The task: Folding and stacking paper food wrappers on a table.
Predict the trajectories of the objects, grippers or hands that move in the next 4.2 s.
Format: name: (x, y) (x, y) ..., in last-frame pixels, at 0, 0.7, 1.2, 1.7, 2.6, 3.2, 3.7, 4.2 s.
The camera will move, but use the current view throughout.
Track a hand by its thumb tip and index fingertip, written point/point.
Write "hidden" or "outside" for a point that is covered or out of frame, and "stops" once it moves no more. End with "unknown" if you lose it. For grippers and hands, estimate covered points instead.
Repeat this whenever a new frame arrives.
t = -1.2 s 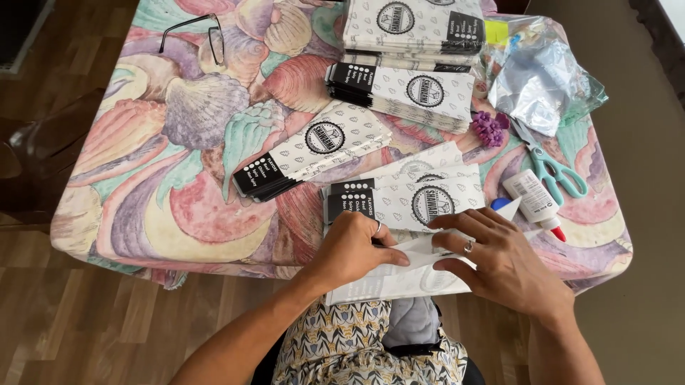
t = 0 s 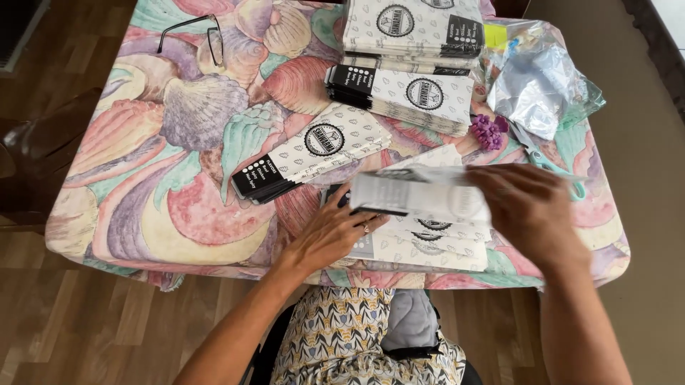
white printed paper wrapper: (420, 195) (406, 205) (404, 203) (404, 211) stops
left hand: (349, 223)/(391, 212) (359, 222)/(381, 178) (370, 223)/(372, 200) (368, 235)/(373, 207) (386, 221)/(379, 184) (369, 239)/(335, 192) (308, 178)/(305, 167) (291, 155)/(287, 163)
right hand: (478, 177)/(462, 180) (441, 242)/(412, 174) (439, 237)/(410, 170) (435, 244)/(406, 180) (416, 221)/(431, 177) (429, 234)/(459, 173) (397, 233)/(390, 197) (410, 231)/(405, 188)

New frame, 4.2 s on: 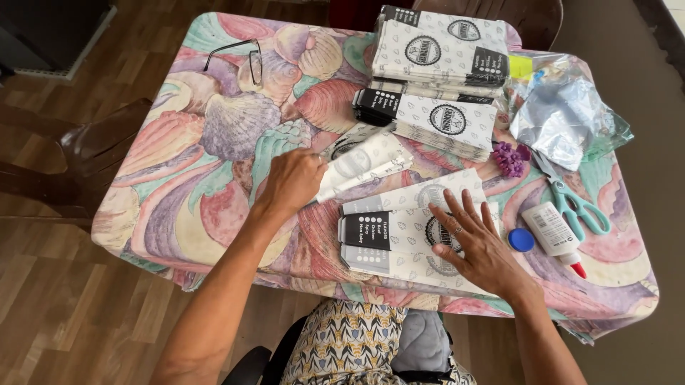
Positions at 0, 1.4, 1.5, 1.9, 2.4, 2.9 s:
small bunch of printed paper wrappers: (351, 171) (456, 362) (455, 343) (431, 299) (432, 294) (443, 341)
white printed paper wrapper: hidden hidden hidden hidden (418, 305) (423, 223)
left hand: (320, 168)/(316, 176) (411, 202)/(411, 210) (415, 238)/(409, 233) (428, 312)/(421, 294) (434, 297)/(423, 281) (416, 180)/(410, 178)
right hand: (430, 249)/(428, 207) outside/(488, 359) (490, 358)/(494, 348) (455, 293)/(470, 300) (458, 290)/(455, 274) outside

